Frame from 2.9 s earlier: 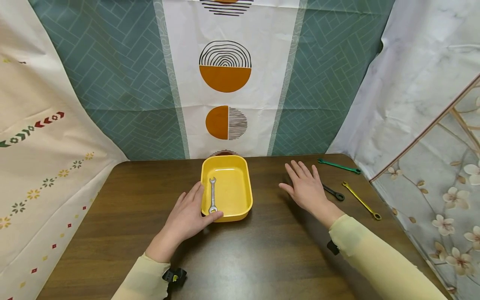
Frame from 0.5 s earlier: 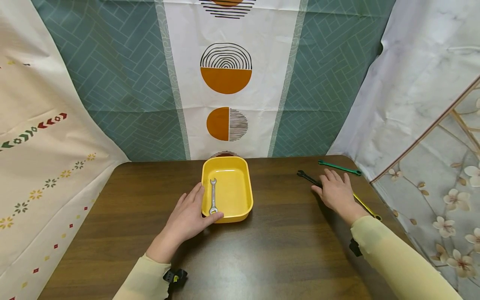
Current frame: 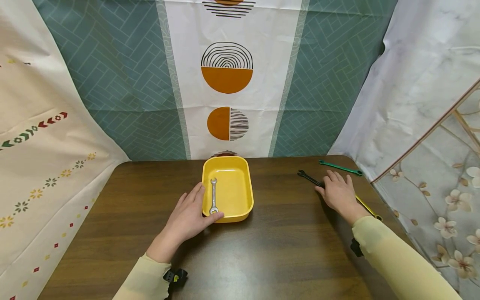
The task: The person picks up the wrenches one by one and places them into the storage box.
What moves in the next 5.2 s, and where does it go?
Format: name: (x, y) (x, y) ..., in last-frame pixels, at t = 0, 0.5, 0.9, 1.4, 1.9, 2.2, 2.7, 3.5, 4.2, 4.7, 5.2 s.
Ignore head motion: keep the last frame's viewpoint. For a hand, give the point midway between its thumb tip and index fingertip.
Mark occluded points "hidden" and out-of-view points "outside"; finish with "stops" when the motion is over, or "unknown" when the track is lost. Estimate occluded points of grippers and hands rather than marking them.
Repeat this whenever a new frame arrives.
black wrench: (320, 185) (320, 185) (320, 185) (321, 185) (322, 187) (321, 187) (320, 187) (315, 188) (304, 185) (297, 184) (290, 185)
right hand: (319, 184) (322, 185) (323, 186) (324, 186) (324, 187) (324, 187) (322, 188) (317, 188) (307, 189) (300, 188) (293, 187)

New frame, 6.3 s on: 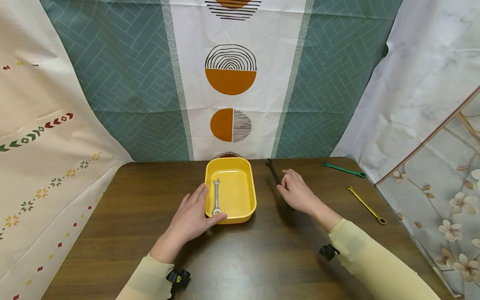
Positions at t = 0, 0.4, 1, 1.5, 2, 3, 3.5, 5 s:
black wrench: (279, 183) (271, 182) (261, 183) (253, 182) (243, 183) (233, 186) (231, 186) (225, 194)
right hand: (280, 189) (271, 187) (261, 187) (253, 187) (243, 187) (233, 190) (231, 190) (231, 195)

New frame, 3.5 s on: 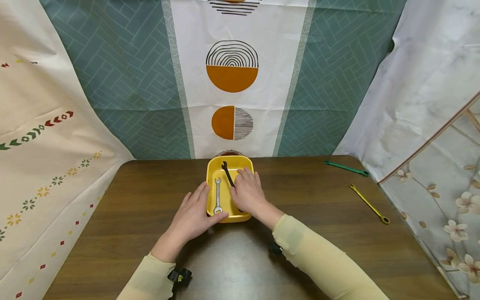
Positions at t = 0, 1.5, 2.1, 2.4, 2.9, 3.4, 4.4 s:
black wrench: (233, 185) (227, 193) (223, 193) stops
right hand: (232, 189) (232, 194) (229, 200) (228, 195) (225, 184) (230, 179) (249, 178)

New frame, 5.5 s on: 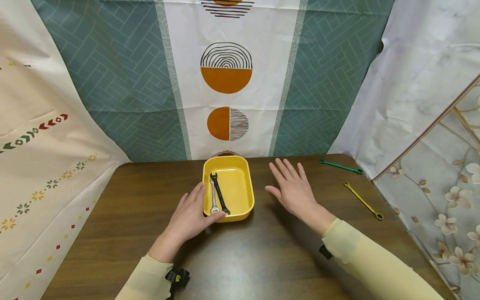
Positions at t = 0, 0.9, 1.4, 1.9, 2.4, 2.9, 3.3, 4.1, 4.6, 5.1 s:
right hand: (267, 176) (287, 175) (297, 175) (307, 175) (317, 175) (325, 176) (329, 175) (342, 180) (346, 184) (350, 188)

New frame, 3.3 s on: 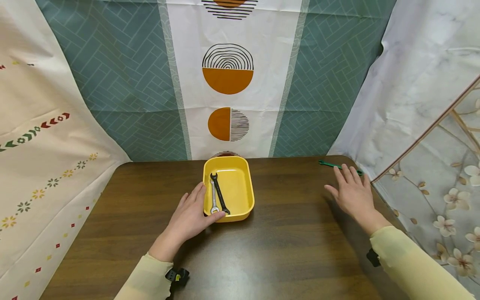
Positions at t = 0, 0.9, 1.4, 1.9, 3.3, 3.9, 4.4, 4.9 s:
yellow wrench: (359, 196) (359, 196) (359, 196) (359, 196) (359, 196) (363, 206) stops
right hand: (329, 176) (342, 181) (346, 185) (350, 189) (362, 200) (363, 203) stops

